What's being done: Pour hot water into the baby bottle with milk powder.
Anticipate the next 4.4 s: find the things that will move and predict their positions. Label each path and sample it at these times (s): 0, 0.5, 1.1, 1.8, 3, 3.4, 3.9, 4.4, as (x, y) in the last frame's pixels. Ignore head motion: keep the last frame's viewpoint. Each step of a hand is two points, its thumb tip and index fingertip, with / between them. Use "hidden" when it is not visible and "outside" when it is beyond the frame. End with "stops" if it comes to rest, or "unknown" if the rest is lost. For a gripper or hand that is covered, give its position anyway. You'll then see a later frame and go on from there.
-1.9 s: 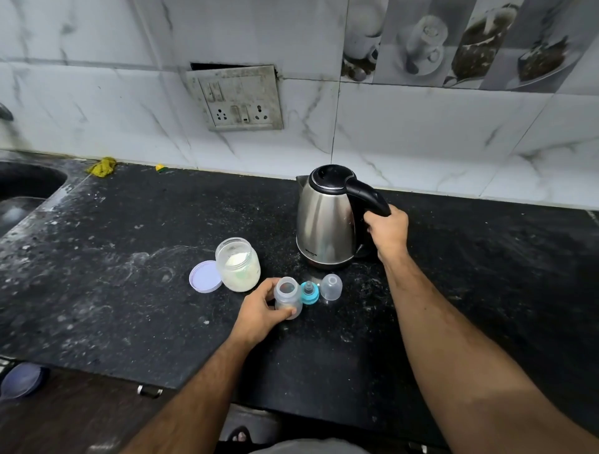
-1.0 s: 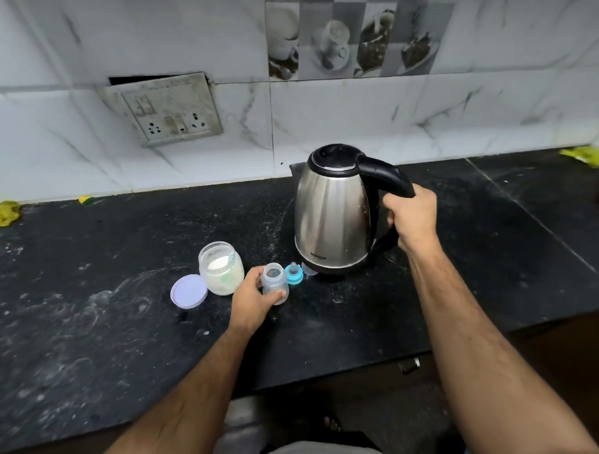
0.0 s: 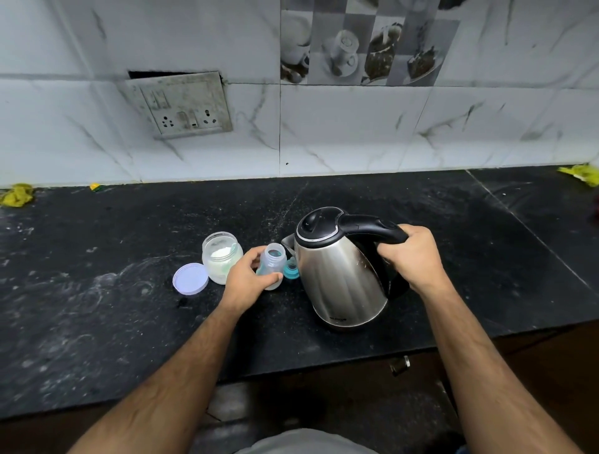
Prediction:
right hand: (380, 250)/(385, 248) (373, 250)/(376, 249) (367, 249)/(370, 248) stops

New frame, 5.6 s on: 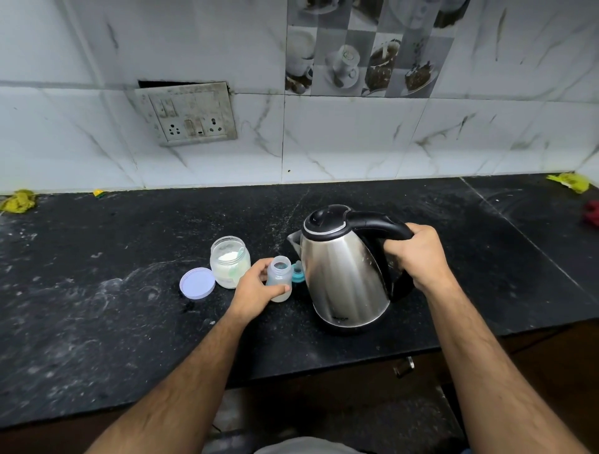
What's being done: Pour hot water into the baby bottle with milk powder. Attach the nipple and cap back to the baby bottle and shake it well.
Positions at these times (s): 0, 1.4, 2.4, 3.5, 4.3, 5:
steel electric kettle with black handle: (343, 269) (300, 196) (293, 198) stops
translucent baby bottle: (280, 279) (280, 278) (280, 278) (276, 284) (290, 286) (290, 290)
bottle nipple with blue ring: (298, 273) (298, 273) (298, 273) (297, 271) (307, 263) (289, 273)
left hand: (289, 289)/(282, 263) (286, 289)/(280, 266) (286, 290)/(281, 265) (281, 298)/(275, 270) (297, 297)/(289, 273) (296, 300)/(287, 276)
right hand: (385, 249)/(393, 247) (323, 192)/(327, 191) (320, 199)/(326, 191) (293, 278)/(300, 265) (306, 272)/(301, 254) (289, 282)/(294, 266)

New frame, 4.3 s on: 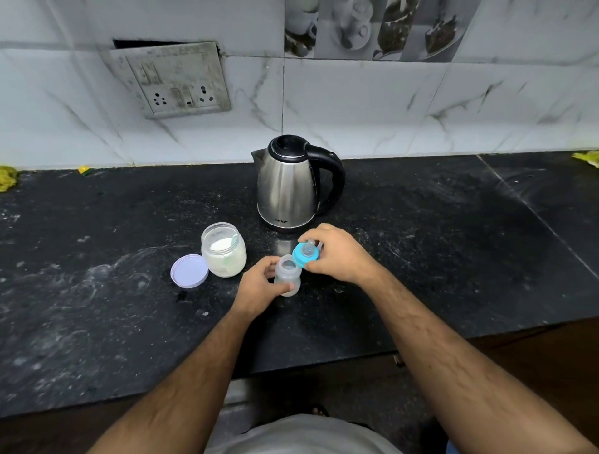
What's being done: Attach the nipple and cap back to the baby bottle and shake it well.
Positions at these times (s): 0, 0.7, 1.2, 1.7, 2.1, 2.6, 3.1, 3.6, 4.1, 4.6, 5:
bottle nipple with blue ring: (306, 253) (286, 264) stops
right hand: (305, 265)/(299, 245) (286, 274)/(292, 258) (283, 273)/(297, 258) (278, 269)/(299, 257) (283, 270)/(294, 254) (279, 272)/(300, 262) (282, 273)/(290, 258) (290, 277)/(278, 259) (278, 270)/(290, 257) (285, 276)/(283, 259) (281, 277)/(285, 256)

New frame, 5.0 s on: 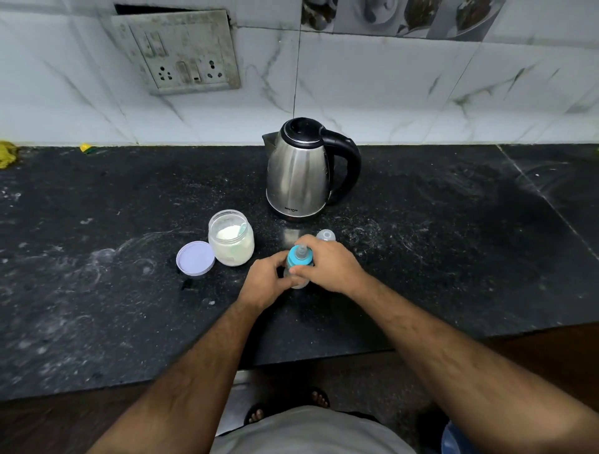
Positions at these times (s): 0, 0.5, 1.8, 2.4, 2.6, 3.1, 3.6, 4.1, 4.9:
translucent baby bottle: (299, 276) (297, 276) (300, 274) (300, 276) (299, 276) (298, 280) (298, 278) (298, 277) (342, 276)
bottle nipple with blue ring: (300, 256) (301, 256) (300, 256) (300, 258) (299, 259) (298, 263) (300, 260) (302, 259) (357, 248)
clear dome bottle cap: (326, 237) (326, 237) (329, 240) (310, 242) (305, 252) (301, 256) (302, 254) (303, 251) (366, 238)
left hand: (303, 282)/(302, 258) (299, 280)/(300, 258) (293, 280)/(291, 255) (292, 280)/(292, 257) (291, 279)/(290, 257) (291, 281)/(289, 261) (287, 282)/(289, 257) (269, 324)/(261, 299) (295, 325)/(271, 288)
right hand: (291, 269)/(295, 247) (291, 262)/(297, 243) (326, 248)/(330, 234) (308, 254)/(311, 227) (305, 264)/(303, 237) (303, 269)/(301, 239) (305, 264)/(301, 238) (290, 284)/(307, 245) (345, 264)/(360, 238)

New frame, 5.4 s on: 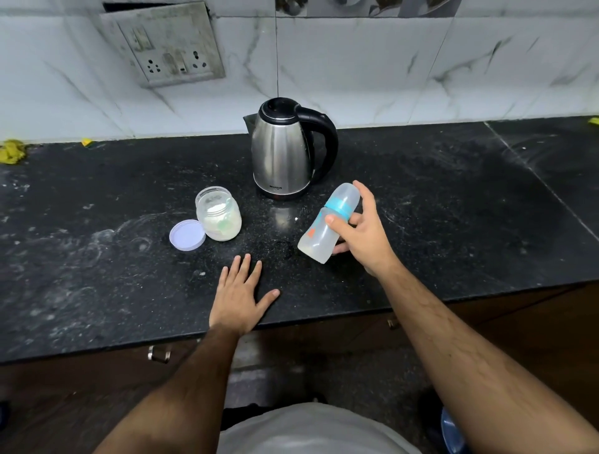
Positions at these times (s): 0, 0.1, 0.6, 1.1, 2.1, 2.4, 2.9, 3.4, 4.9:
translucent baby bottle: (322, 238) (322, 240) (343, 217) (321, 247) (325, 238) (322, 242) (324, 243) (318, 255) (331, 239)
bottle nipple with blue ring: (339, 208) (336, 208) (371, 194) (339, 213) (346, 208) (342, 211) (346, 213) (334, 221) (355, 210)
clear dome bottle cap: (344, 197) (342, 197) (382, 187) (345, 202) (354, 197) (350, 199) (353, 202) (340, 209) (364, 201)
right hand: (327, 219)/(353, 184) (328, 219)/(351, 184) (358, 200)/(387, 181) (328, 225)/(351, 188) (333, 221)/(360, 186) (332, 224)/(357, 189) (333, 225)/(357, 191) (325, 235)/(346, 196) (341, 222)/(369, 191)

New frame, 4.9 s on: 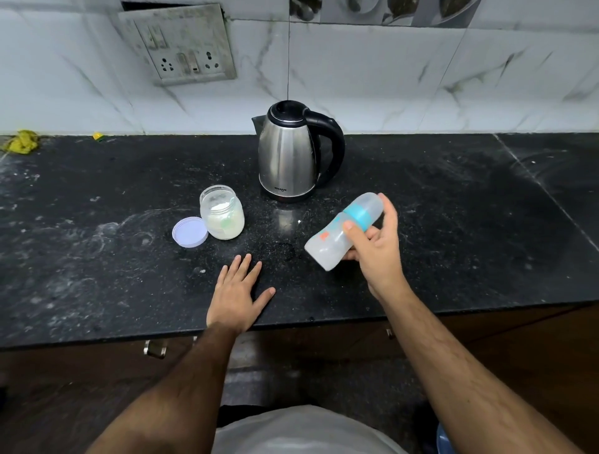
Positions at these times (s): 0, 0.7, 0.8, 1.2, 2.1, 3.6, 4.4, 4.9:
translucent baby bottle: (332, 242) (320, 258) (322, 260) (327, 245) (332, 245) (321, 248) (328, 241) (314, 265)
bottle nipple with blue ring: (358, 215) (340, 225) (341, 227) (350, 216) (357, 217) (343, 216) (352, 212) (328, 230)
clear dome bottle cap: (368, 206) (346, 214) (347, 215) (359, 206) (366, 208) (350, 206) (361, 203) (333, 217)
right hand: (343, 226)/(373, 196) (331, 238)/(355, 201) (331, 239)/(354, 201) (338, 227)/(364, 194) (342, 227)/(370, 198) (331, 227)/(357, 194) (338, 222)/(366, 191) (321, 240)/(341, 200)

